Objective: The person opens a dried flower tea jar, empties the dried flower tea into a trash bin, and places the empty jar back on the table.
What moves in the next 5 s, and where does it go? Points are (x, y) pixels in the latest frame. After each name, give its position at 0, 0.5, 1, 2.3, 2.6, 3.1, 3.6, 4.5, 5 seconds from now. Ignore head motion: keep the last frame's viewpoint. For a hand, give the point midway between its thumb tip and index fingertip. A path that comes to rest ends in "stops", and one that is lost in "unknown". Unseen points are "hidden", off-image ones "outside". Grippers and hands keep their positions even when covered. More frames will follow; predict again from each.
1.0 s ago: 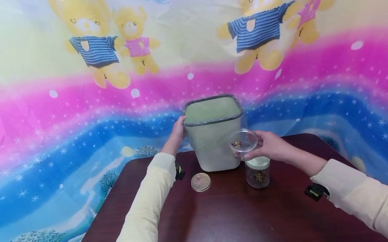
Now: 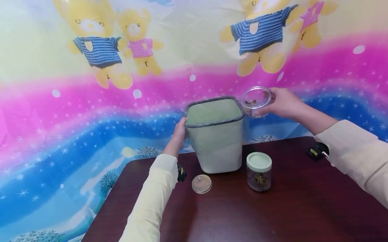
small clear open jar: (257, 101) (246, 90) (237, 90) (230, 98) (229, 99) (227, 100) (225, 99) stops
right hand: (259, 103) (249, 92) (242, 91) (235, 95) (234, 95) (230, 97) (227, 98) (220, 101) (221, 105)

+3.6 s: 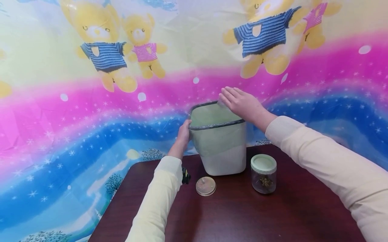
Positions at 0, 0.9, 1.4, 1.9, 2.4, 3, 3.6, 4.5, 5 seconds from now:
small clear open jar: (229, 101) (228, 100) (227, 101) (227, 101) (228, 100) (230, 97) (239, 94) (258, 105) (262, 116)
right hand: (230, 100) (223, 103) (224, 107) (225, 106) (224, 105) (230, 97) (245, 90) (261, 106) (264, 117)

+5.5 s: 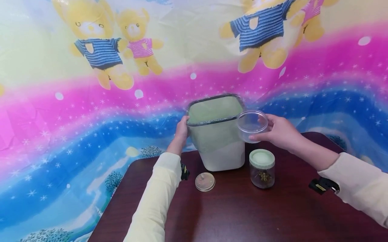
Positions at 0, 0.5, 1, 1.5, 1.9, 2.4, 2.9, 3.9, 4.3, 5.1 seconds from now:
small clear open jar: (253, 126) (241, 144) (232, 163) (228, 173) (228, 174) (227, 176) stops
right hand: (255, 127) (246, 145) (236, 163) (232, 174) (232, 177) (231, 178) (231, 180) (231, 179) (229, 179) (231, 170)

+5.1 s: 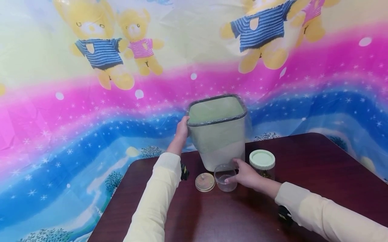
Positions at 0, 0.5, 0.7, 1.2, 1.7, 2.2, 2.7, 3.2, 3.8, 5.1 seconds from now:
clear tea jar with pale green lid: (262, 169) (262, 169) (262, 169) (262, 169) (262, 169) (262, 169) (262, 169) (262, 169) (260, 172) (241, 191)
right hand: (231, 171) (235, 160) (240, 155) (256, 148) (268, 149) (269, 158) (266, 165) (264, 167) (262, 169) (241, 188)

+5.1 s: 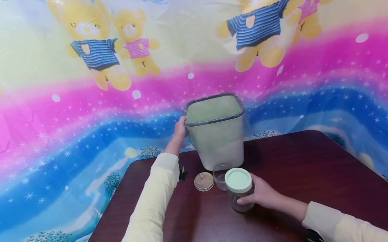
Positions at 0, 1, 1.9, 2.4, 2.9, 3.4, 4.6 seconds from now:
clear tea jar with pale green lid: (240, 190) (227, 194) stops
left hand: (191, 119) (191, 118) (183, 115) (182, 127) (197, 149) (215, 180) (227, 187)
right hand: (240, 187) (226, 193) stops

